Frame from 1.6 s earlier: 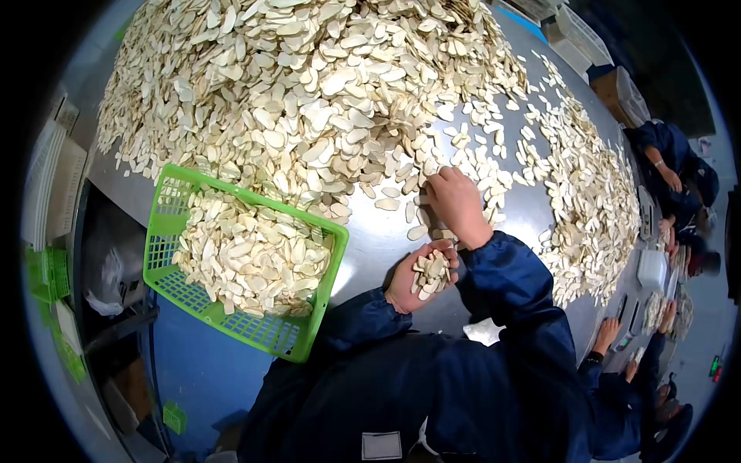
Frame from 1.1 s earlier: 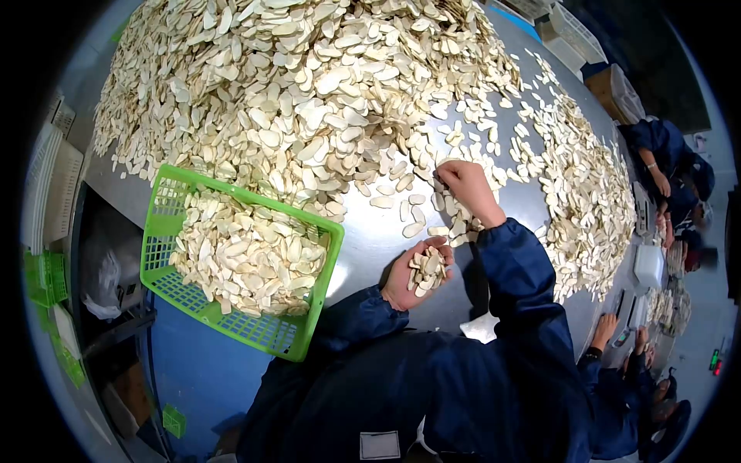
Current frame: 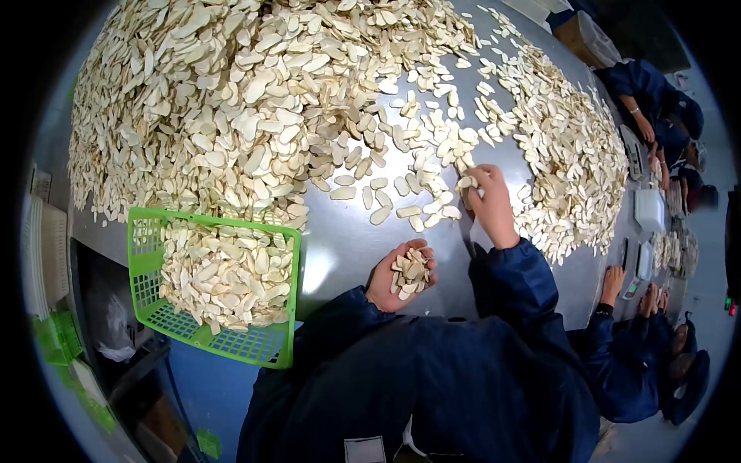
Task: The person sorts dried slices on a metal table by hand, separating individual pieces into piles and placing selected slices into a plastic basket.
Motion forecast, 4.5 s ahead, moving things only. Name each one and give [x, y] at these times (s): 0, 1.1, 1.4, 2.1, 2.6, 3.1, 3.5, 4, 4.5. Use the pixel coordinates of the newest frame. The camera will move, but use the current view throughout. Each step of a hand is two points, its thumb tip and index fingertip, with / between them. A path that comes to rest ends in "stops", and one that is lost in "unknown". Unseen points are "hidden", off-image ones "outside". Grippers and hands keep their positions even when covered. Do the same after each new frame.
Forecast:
right hand: [473, 188]/[470, 173] [445, 175]/[442, 170] [449, 215]/[448, 209] [474, 205]/[477, 195] [499, 185]/[494, 183] [484, 173]/[490, 171] [481, 216]/[480, 211] [475, 162]/[481, 160] [439, 174]/[439, 164]

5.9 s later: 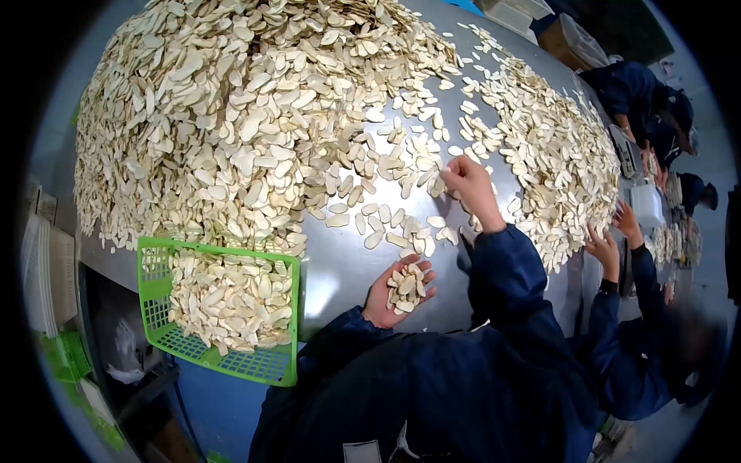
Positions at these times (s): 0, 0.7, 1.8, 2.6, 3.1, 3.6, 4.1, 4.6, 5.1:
right hand: [440, 178]/[445, 178] [477, 181]/[474, 182] [464, 190]/[465, 203] [481, 174]/[478, 176] [443, 168]/[447, 167] [420, 159]/[423, 154] [413, 129]/[419, 124] [441, 153]/[448, 153] [455, 151]/[455, 150]

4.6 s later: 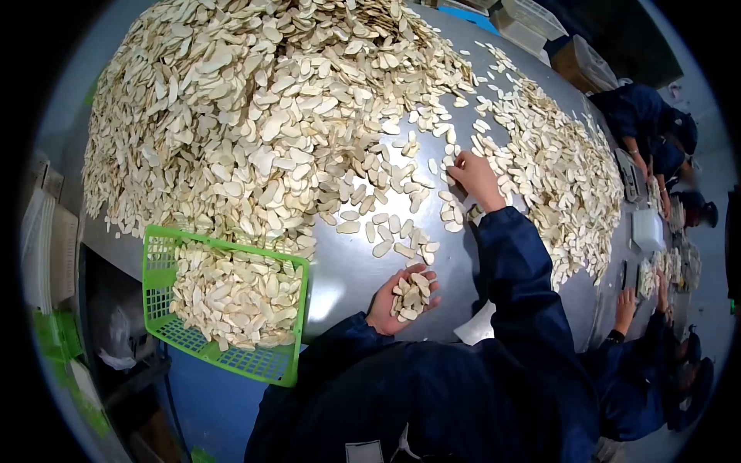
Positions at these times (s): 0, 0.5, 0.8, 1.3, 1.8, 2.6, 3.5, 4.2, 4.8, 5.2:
handful of dried slices: [410, 296] [411, 296] [409, 295] [410, 295] [411, 295] [410, 295] [388, 308] [400, 317] [398, 312] [394, 314]
left hand: [399, 269]/[421, 265] [401, 269]/[421, 266] [399, 269]/[419, 265] [399, 269]/[420, 264] [400, 269]/[421, 265] [399, 270]/[422, 265] [380, 285]/[396, 278] [392, 289]/[407, 292] [391, 285]/[403, 285] [387, 286]/[398, 284]
right hand: [452, 169]/[459, 170] [466, 168]/[466, 167] [450, 151]/[452, 144] [451, 158]/[458, 158] [423, 147]/[426, 139] [432, 166]/[428, 158] [420, 251]/[414, 252] [473, 232]/[469, 223] [440, 256]/[445, 246] [416, 272]/[415, 257]

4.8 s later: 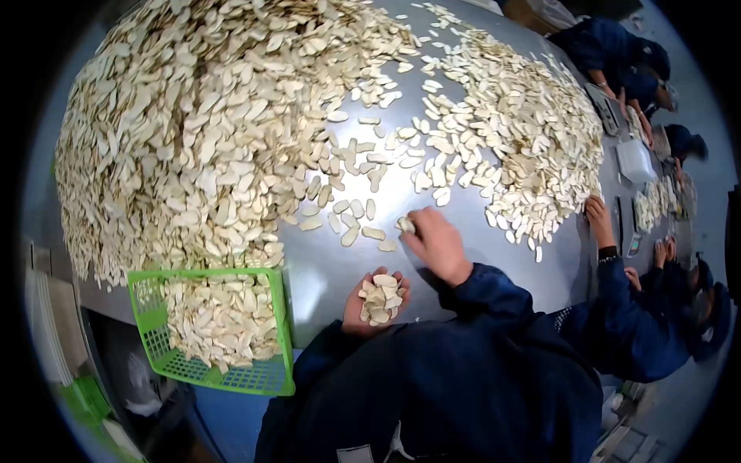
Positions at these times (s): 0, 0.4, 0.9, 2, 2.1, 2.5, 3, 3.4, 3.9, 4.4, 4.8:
handful of dried slices: [380, 299] [377, 301] [376, 300] [393, 281] [391, 282] [393, 282] [394, 282] [394, 283] [393, 283] [394, 283] [407, 294]
left hand: [367, 272]/[379, 269] [363, 274]/[373, 270] [363, 275]/[370, 269] [379, 257]/[392, 251] [375, 257]/[389, 250] [378, 257]/[393, 251] [379, 256]/[394, 251] [380, 258]/[395, 252] [380, 258]/[395, 252] [380, 257]/[394, 250] [394, 265]/[411, 263]
right hand: [410, 231]/[413, 220] [387, 254]/[382, 239] [496, 199]/[496, 189] [484, 133]/[486, 135] [472, 134]/[478, 134] [494, 131]/[493, 131] [484, 144]/[485, 145] [494, 163]/[496, 168] [495, 179]/[487, 161] [518, 168]/[512, 154] [486, 173]/[486, 160]

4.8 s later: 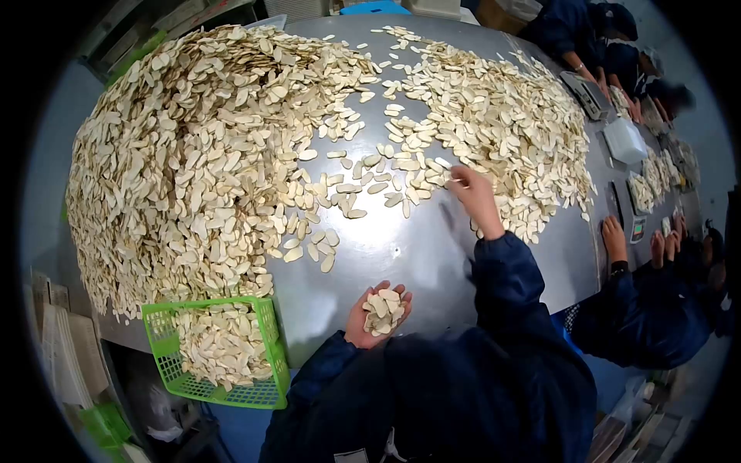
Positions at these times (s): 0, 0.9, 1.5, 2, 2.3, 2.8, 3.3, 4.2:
handful of dried slices: [383, 311] [392, 308] [388, 305] [388, 305] [383, 305] [378, 305] [363, 314] [202, 371]
left hand: [369, 286]/[383, 282] [381, 283]/[399, 278] [375, 281]/[391, 278] [373, 281]/[391, 277] [370, 283]/[385, 278] [367, 282]/[381, 274] [349, 291]/[357, 281] [166, 376]/[167, 356]
right hand: [447, 186]/[448, 172] [442, 183]/[442, 183] [453, 172]/[456, 164] [452, 172]/[455, 156] [399, 208]/[395, 202] [455, 238]/[456, 225] [561, 208]/[563, 199] [405, 231]/[396, 227]

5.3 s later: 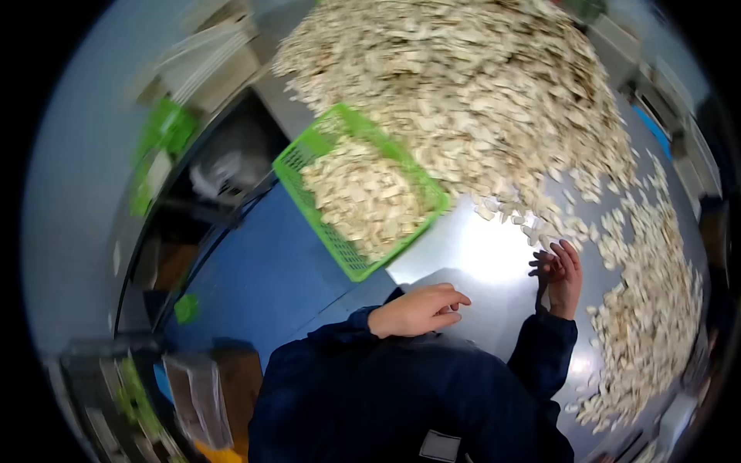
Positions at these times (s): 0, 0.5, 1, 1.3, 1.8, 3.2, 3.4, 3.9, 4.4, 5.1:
pale oval dried slice: hidden hidden hidden hidden hidden [577, 293] [570, 290] [586, 320] [534, 323] [578, 338]
left hand: [455, 317]/[465, 302] [505, 216]/[515, 204] [543, 201]/[546, 200] [548, 207]/[548, 201] [542, 223]/[544, 215] [546, 231]/[546, 226] [562, 248]/[559, 241] [531, 307]/[539, 286] [535, 257]/[539, 238] [547, 227]/[548, 203]
right hand: [562, 251]/[559, 240] [597, 294]/[596, 284] [595, 292]/[594, 282] [595, 291]/[594, 281] [593, 289]/[592, 281] [590, 283]/[581, 273] [588, 281]/[574, 270] [604, 303]/[597, 298] [536, 305]/[530, 290] [593, 321]/[598, 307]

